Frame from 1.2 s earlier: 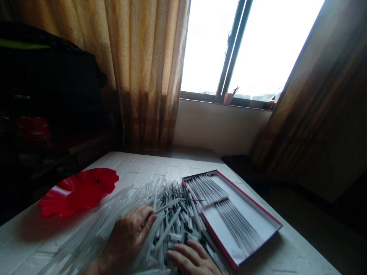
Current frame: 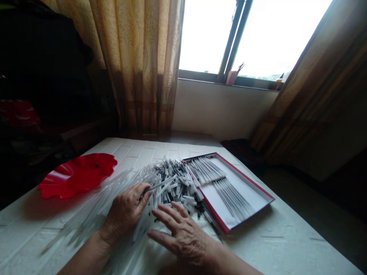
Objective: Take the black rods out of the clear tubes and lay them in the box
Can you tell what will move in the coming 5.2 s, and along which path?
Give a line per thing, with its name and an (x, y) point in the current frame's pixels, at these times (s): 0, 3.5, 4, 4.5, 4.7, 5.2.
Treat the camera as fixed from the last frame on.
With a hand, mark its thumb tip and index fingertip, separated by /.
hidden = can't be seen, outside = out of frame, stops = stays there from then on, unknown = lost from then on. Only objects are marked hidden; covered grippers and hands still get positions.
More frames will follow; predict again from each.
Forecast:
left hand: (150, 190)/(152, 189) (151, 193)/(152, 191) (153, 194)/(152, 191) (152, 194)/(153, 191) (155, 194)/(155, 189) (151, 186)/(153, 181)

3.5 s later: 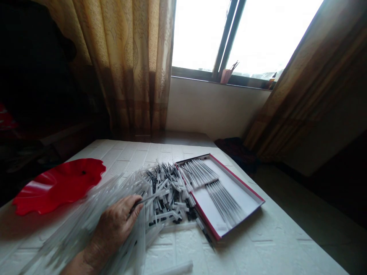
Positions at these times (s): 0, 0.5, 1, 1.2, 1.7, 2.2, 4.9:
left hand: (140, 203)/(142, 200) (142, 205)/(142, 200) (142, 204)/(144, 200) (146, 202)/(147, 196) (142, 194)/(144, 189) (146, 232)/(152, 228) (94, 204)/(96, 203)

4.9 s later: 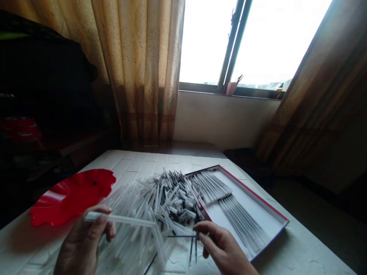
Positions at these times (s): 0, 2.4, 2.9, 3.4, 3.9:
left hand: (107, 218)/(108, 216) (145, 242)/(147, 245) (127, 214)/(129, 209) stops
right hand: (194, 233)/(190, 232) (200, 253)/(193, 248) (202, 234)/(194, 231) (240, 204)/(233, 201) (206, 200)/(209, 201)

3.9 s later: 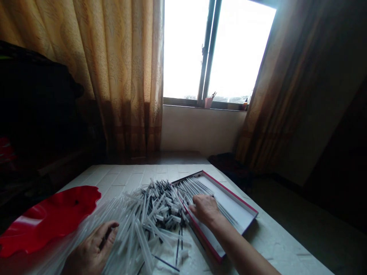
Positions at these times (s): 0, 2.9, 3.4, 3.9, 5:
clear tube with black rod: hidden (147, 254) (149, 247) (150, 240) (150, 241)
right hand: (191, 205)/(194, 205) (166, 239)/(162, 242) (171, 229)/(167, 230) (171, 228)/(168, 229) (172, 225)/(169, 228)

